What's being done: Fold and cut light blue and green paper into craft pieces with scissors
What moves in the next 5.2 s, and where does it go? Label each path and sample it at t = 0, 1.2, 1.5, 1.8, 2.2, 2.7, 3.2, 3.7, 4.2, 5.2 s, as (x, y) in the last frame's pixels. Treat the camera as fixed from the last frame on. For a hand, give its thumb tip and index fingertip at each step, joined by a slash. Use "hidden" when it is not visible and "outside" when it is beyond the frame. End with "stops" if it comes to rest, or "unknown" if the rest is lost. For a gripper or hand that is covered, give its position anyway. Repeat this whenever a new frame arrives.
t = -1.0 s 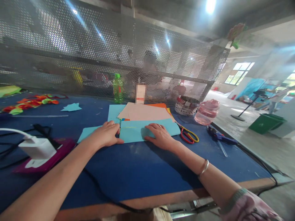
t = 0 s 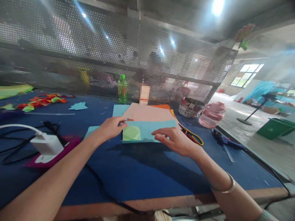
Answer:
large light blue paper sheet: (148, 131) (148, 139) (150, 137) stops
small green paper piece: (131, 133) (136, 130) (136, 145) (132, 152) (131, 154) (130, 153) (131, 154) (131, 153) (131, 153) (133, 154)
left hand: (128, 124)/(128, 122) (134, 131)/(133, 131) (130, 150)/(131, 148) (135, 143)/(136, 142) (129, 138)/(134, 137) (126, 140)/(130, 139) (126, 147)/(129, 140) (123, 157)/(131, 141) (123, 156)/(131, 141) (124, 158)/(127, 161)

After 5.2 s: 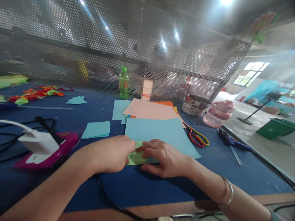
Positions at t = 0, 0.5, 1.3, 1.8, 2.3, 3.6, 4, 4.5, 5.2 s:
large light blue paper sheet: (155, 134) (155, 134) (158, 136) (157, 136) (156, 135) (156, 130) (156, 127) (148, 133) (155, 129)
small green paper piece: (136, 154) (134, 154) (135, 155) (135, 156) (135, 155) (135, 145) (140, 132) hidden hidden
left hand: (126, 159)/(129, 162) (131, 151)/(129, 158) (132, 145)/(137, 151) (132, 151)/(139, 150) (131, 151)/(141, 148) (131, 145)/(140, 145) (135, 136)/(137, 131) (131, 136)/(129, 135) (133, 133)/(130, 134)
right hand: (144, 168)/(142, 161) (144, 169)/(141, 159) (156, 167)/(138, 150) (155, 167)/(138, 152) (160, 162)/(142, 149) (152, 150)/(144, 140) (149, 140)/(144, 134) (147, 132)/(146, 132) (181, 129)/(179, 125)

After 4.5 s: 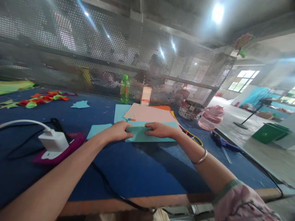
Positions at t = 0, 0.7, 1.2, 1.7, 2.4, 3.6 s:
large light blue paper sheet: (147, 134) (153, 131) (152, 131) (152, 131) (152, 131) (151, 129)
left hand: (132, 136)/(130, 136) (134, 135)/(131, 135) (133, 134)/(130, 134) (134, 134)/(128, 135) (132, 134)/(139, 119) (147, 147)/(154, 141)
right hand: (146, 133)/(146, 133) (177, 131)/(176, 127) (176, 134)/(175, 126) (176, 134)/(175, 125) (177, 134)/(175, 125) (153, 137)/(153, 125)

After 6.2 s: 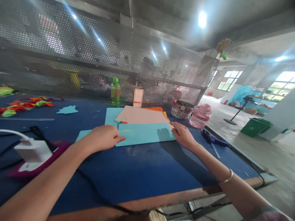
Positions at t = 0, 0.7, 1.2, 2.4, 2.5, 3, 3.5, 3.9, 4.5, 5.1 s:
large light blue paper sheet: (145, 133) (142, 134) (143, 134) (142, 134) (142, 134) (143, 133) (142, 126) (141, 123) (141, 124) (141, 125)
small green paper piece: (126, 131) (120, 128) (113, 125) (115, 139) stops
left hand: (124, 134)/(113, 142) (121, 136)/(124, 130) (106, 121)/(106, 124) (124, 132)/(116, 133) (125, 132)/(117, 134) (126, 133)/(125, 130) (120, 124)/(118, 120) (120, 122)/(119, 119) (119, 123)/(119, 120) (121, 124)/(122, 121)
right hand: (173, 130)/(168, 124) (154, 138)/(154, 129) (154, 140)/(154, 130) (163, 129)/(164, 124) (163, 130)/(164, 125) (162, 131)/(164, 121) (166, 121)/(164, 122) (165, 123)/(163, 123) (167, 120)/(166, 122) (167, 123)/(165, 123)

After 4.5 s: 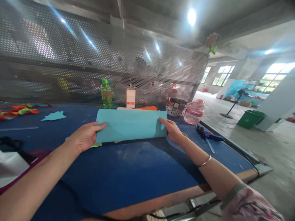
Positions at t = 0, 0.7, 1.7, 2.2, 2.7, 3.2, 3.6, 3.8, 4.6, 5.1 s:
large light blue paper sheet: (132, 125) (132, 127) (131, 131) (131, 134) (132, 134) (131, 133) (134, 134) (135, 134) (133, 134) (132, 134)
left hand: (108, 126)/(107, 123) (110, 127)/(111, 124) (111, 121)/(106, 108) (115, 141)/(114, 139) (118, 151)/(120, 144) (124, 144)/(129, 143) (125, 137)/(121, 142) (121, 137)/(116, 140) (114, 139)/(112, 135) (114, 140)/(112, 130)
right hand: (159, 119)/(158, 121) (158, 122)/(157, 122) (154, 131)/(155, 131) (156, 142)/(154, 137) (153, 146)/(149, 143) (148, 142)/(144, 140) (151, 135)/(159, 137) (152, 135)/(161, 136) (151, 137)/(154, 137) (150, 138)/(154, 136)

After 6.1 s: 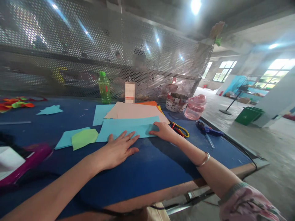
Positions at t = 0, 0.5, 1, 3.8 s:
right hand: (149, 132)/(154, 129) (149, 132)/(150, 121) (142, 134)/(148, 119) (164, 137)/(158, 122)

